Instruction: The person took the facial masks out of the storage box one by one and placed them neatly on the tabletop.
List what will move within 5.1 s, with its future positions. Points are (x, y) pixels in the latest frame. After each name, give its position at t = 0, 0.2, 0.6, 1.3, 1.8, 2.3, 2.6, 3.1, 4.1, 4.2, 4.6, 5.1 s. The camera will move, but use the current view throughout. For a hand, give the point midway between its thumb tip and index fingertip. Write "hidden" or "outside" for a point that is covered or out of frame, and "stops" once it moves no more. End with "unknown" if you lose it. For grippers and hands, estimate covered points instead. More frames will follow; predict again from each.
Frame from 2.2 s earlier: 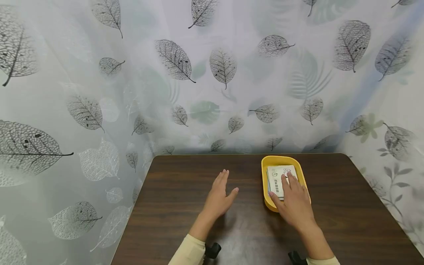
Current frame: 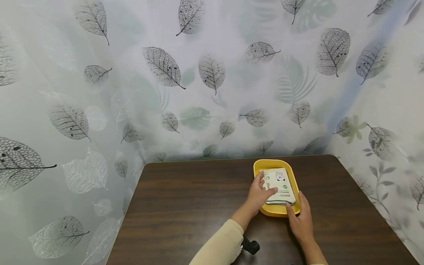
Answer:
white facial mask packet: (278, 185) (278, 185) (278, 185) (278, 184) (279, 185) (280, 186) (281, 187) (279, 184) (276, 181) (276, 180) (275, 177) (275, 173)
left hand: (272, 179) (275, 181) (276, 181) (274, 179) (275, 180) (278, 183) (279, 185) (276, 183) (270, 179) (270, 179) (269, 176) (268, 171)

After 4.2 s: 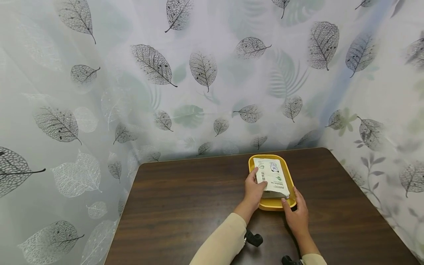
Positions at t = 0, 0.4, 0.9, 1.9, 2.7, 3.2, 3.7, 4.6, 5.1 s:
white facial mask packet: (270, 175) (269, 172) (269, 168) (260, 162) (250, 160) (247, 160) (243, 160) (238, 162) (235, 164)
left hand: (264, 174) (263, 171) (263, 167) (253, 161) (244, 160) (241, 161) (237, 161) (232, 164) (229, 165)

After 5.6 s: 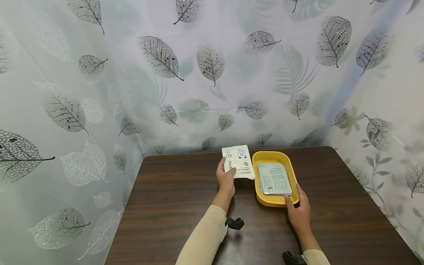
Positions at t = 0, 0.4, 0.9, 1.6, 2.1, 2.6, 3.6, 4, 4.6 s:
white facial mask packet: (238, 162) (235, 164) (234, 166) (234, 171) (234, 174) stops
left hand: (232, 163) (230, 165) (229, 167) (228, 171) (229, 173) stops

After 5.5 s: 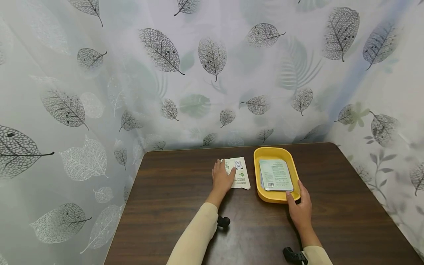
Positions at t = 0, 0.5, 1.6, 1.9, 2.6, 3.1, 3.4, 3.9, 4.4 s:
left hand: (231, 163) (235, 160) (242, 153) (245, 151) (254, 151) (258, 153) (261, 154) (265, 158) (268, 161)

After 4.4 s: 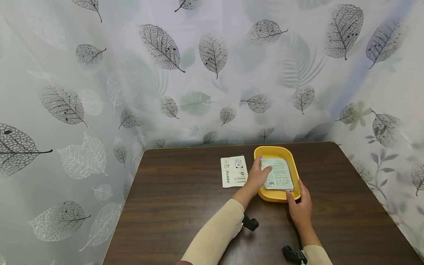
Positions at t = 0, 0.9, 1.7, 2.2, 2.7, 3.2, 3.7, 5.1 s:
pale green facial mask packet: (276, 174) (276, 174) (278, 173) (279, 172) (282, 173) (282, 174) (279, 171) (271, 163)
left hand: (269, 160) (274, 164) (277, 165) (278, 167) (281, 169) (279, 170) (275, 167) (265, 160)

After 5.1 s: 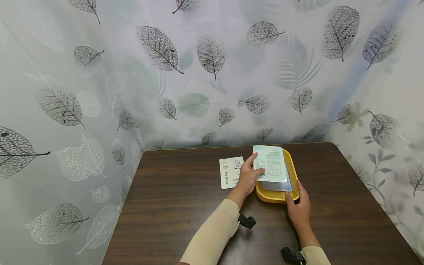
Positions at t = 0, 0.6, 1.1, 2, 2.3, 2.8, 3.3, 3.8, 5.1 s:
pale green facial mask packet: (270, 163) (265, 156) (255, 152) (240, 150) (237, 151) (232, 152) (226, 152) (221, 154) (209, 163)
left hand: (264, 161) (259, 154) (249, 150) (234, 149) (231, 150) (226, 151) (221, 150) (215, 153) (204, 162)

